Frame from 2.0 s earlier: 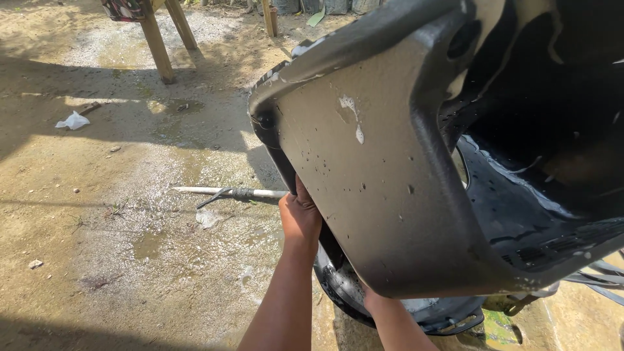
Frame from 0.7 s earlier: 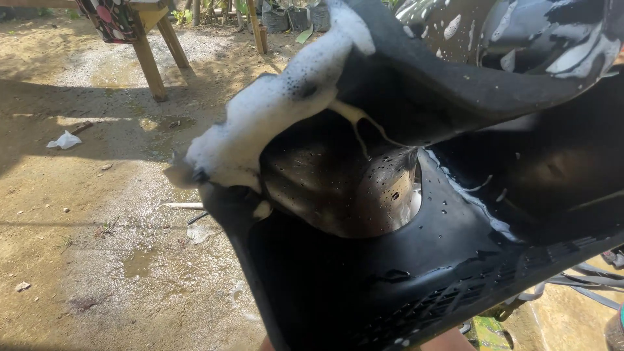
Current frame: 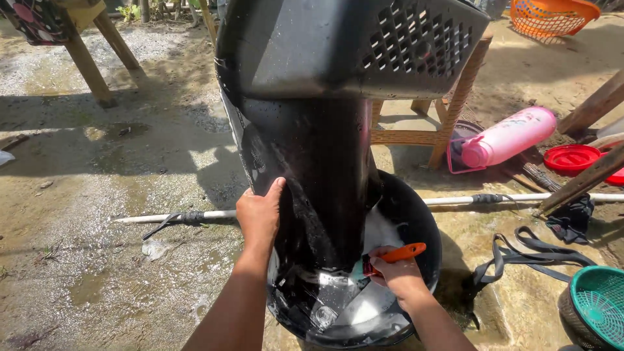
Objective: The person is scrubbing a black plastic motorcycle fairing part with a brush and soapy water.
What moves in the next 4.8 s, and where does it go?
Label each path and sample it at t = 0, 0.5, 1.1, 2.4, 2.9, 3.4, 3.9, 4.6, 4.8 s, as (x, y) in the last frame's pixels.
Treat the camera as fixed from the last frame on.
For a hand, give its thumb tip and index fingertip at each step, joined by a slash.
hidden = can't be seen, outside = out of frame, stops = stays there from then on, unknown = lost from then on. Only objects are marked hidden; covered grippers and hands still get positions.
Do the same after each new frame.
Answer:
orange-handled brush: (390, 257) (373, 261) (372, 265) (417, 229) (415, 234) (420, 226) (414, 224) (416, 263) (423, 255)
left hand: (280, 179)/(263, 201) (305, 230)/(300, 235) (306, 238)/(294, 236) (297, 248)/(262, 233) (296, 249)/(261, 231) (303, 260)/(265, 238) (302, 262)/(264, 238) (290, 260)/(276, 255) (289, 259)/(273, 255)
right hand: (373, 260)/(370, 255) (362, 262)/(360, 262) (362, 266)/(360, 264) (404, 240)/(401, 232) (399, 246)/(399, 237) (404, 230)/(402, 223) (396, 228)/(394, 221) (412, 278)/(414, 275) (412, 258)/(413, 254)

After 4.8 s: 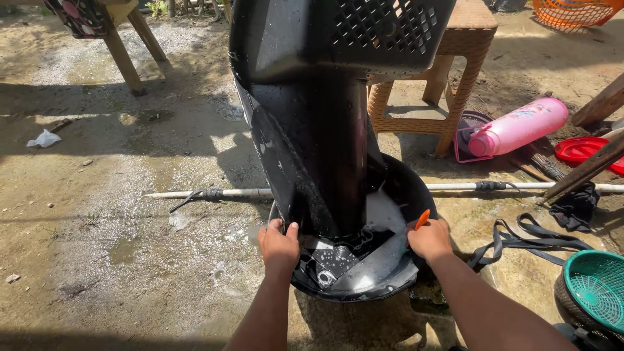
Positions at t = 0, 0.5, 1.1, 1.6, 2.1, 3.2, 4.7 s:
black plastic motorcycle fairing: (317, 112) (308, 128) (326, 180) (319, 161) (326, 151) (420, 92) (444, 143)
orange-handled brush: (417, 226) (420, 253) (450, 258) (395, 230) hidden (427, 189) (407, 172)
round black wash basin: (351, 230) (353, 236) (355, 270) (351, 260) stops
left hand: (294, 224)/(280, 221) (286, 238)/(279, 226) (296, 244)/(278, 232) (292, 249)/(273, 240) (283, 187)/(258, 183) (328, 180)/(319, 198) (331, 173)/(329, 166)
right hand: (407, 229)/(409, 226) (411, 252)/(410, 253) (447, 245)/(441, 245) (383, 221)/(377, 224) (376, 246)/(379, 242) (405, 185)/(401, 177) (384, 173)/(379, 163)

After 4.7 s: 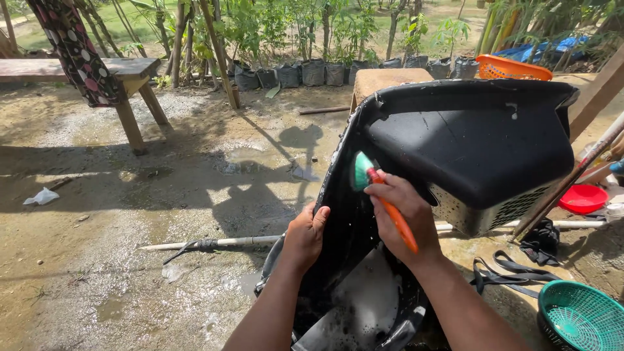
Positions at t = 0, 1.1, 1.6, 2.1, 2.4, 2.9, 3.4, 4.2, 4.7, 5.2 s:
black plastic motorcycle fairing: (414, 180) (410, 172) (402, 166) (405, 171) (407, 167) (404, 168) (403, 172) (397, 171) (402, 176) (401, 178)
orange-handled brush: (385, 200) (376, 136) (370, 169) (361, 169) (364, 160) (340, 202) (352, 192) (356, 195) (343, 235) (338, 283)
left hand: (326, 206)/(324, 201) (322, 221)/(325, 199) (320, 219)/(322, 200) (316, 233)/(314, 207) (323, 235)/(317, 208) (313, 236)/(312, 218) (309, 241)/(309, 215) (308, 251)/(309, 237) (303, 259)/(313, 253) (261, 233)/(305, 242)
right hand: (369, 202)/(363, 194) (358, 142)/(354, 135) (357, 167)/(354, 162) (350, 167)/(345, 163) (348, 167)/(344, 164) (334, 215)/(329, 212) (338, 200)/(334, 196) (337, 209)/(332, 206) (333, 241)/(327, 239) (328, 273)/(322, 270)

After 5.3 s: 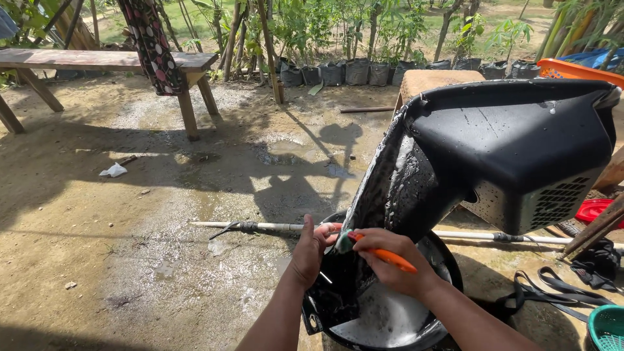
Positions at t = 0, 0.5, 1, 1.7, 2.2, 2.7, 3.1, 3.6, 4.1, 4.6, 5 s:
black plastic motorcycle fairing: (449, 174) (446, 173) (446, 171) (437, 171) (430, 166) (434, 166) (436, 166) (437, 166) (435, 163) (433, 162) (440, 166)
orange-handled brush: (375, 251) (360, 255) (355, 275) (330, 288) (312, 297) (320, 289) (317, 286) (301, 288) (312, 284) (311, 293) (326, 293)
left hand: (305, 213)/(347, 226) (303, 214)/(342, 225) (335, 191)/(342, 210) (346, 221)/(336, 208) (344, 218)/(334, 205) (342, 218)/(333, 201) (341, 219)/(332, 200) (340, 219)/(331, 200) (342, 220)/(332, 203) (342, 221)/(331, 206) (346, 222)/(337, 206)
right hand: (362, 255)/(355, 251) (353, 256)/(350, 251) (345, 270)/(340, 263) (323, 280)/(318, 271) (309, 287)/(296, 275) (322, 284)/(309, 269) (315, 285)/(307, 274) (306, 291)/(300, 280) (301, 286)/(295, 285) (301, 306)/(295, 309) (317, 312)/(313, 310)

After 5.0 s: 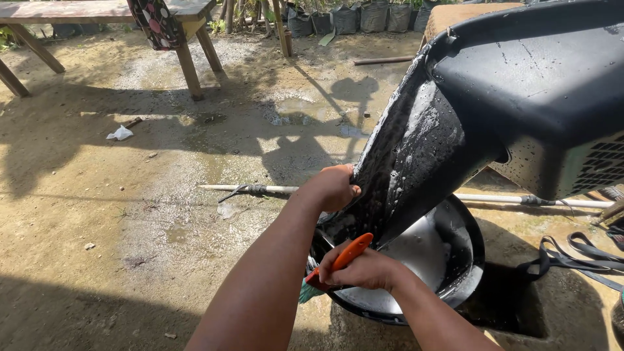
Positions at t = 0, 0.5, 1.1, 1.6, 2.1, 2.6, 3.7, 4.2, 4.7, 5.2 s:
black plastic motorcycle fairing: (473, 125) (475, 128) (469, 130) (486, 125) (474, 131) (495, 128) (463, 135) (477, 146) (476, 141) (475, 140)
orange-handled brush: (336, 265) (327, 260) (359, 292) (412, 236) (492, 144) (466, 76) (451, 91) (468, 105) (443, 125) (444, 123)
left hand: (358, 190)/(349, 172) (357, 189)/(349, 174) (356, 192)/(348, 181) (359, 186)/(351, 168) (356, 188)/(352, 165) (360, 185)/(355, 164) (351, 178)/(353, 176) (379, 148)/(369, 146) (371, 149)/(366, 147) (370, 152)/(365, 150)
right hand: (327, 285)/(323, 283) (323, 258)/(315, 251) (361, 292)/(356, 288) (398, 242)/(390, 238) (462, 142)/(464, 131) (450, 74)/(448, 65) (428, 100)/(424, 91) (459, 101)/(451, 82) (436, 118)/(430, 108) (437, 134)/(437, 124)

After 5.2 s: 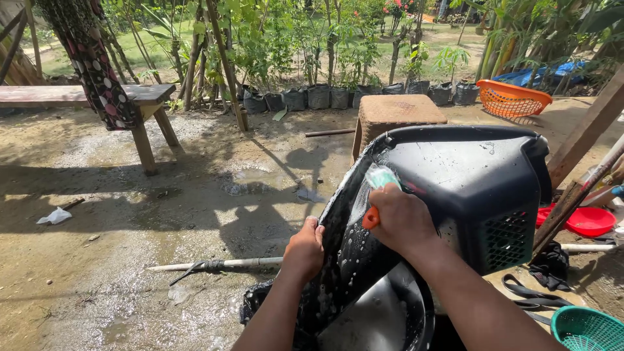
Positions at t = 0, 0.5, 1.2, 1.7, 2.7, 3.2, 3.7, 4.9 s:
black plastic motorcycle fairing: (405, 210) (398, 205) (402, 204) (397, 199) (391, 201) (390, 203) (383, 196) (382, 197)
orange-handled brush: (376, 200) (382, 208) (384, 205) (394, 218) (387, 245) (372, 262) (381, 249) (374, 253)
left hand: (320, 226)/(316, 223) (317, 224)/(312, 220) (317, 225)/(313, 222) (313, 222)/(307, 219) (306, 225)/(299, 220) (306, 232)/(298, 221) (292, 261)/(287, 232) (289, 256)/(285, 236)
right hand: (372, 209)/(371, 201) (385, 223)/(380, 209) (387, 218)/(379, 202) (389, 235)/(380, 219) (386, 259)/(375, 248) (379, 264)/(370, 253) (380, 259)/(370, 249) (376, 258)/(367, 250)

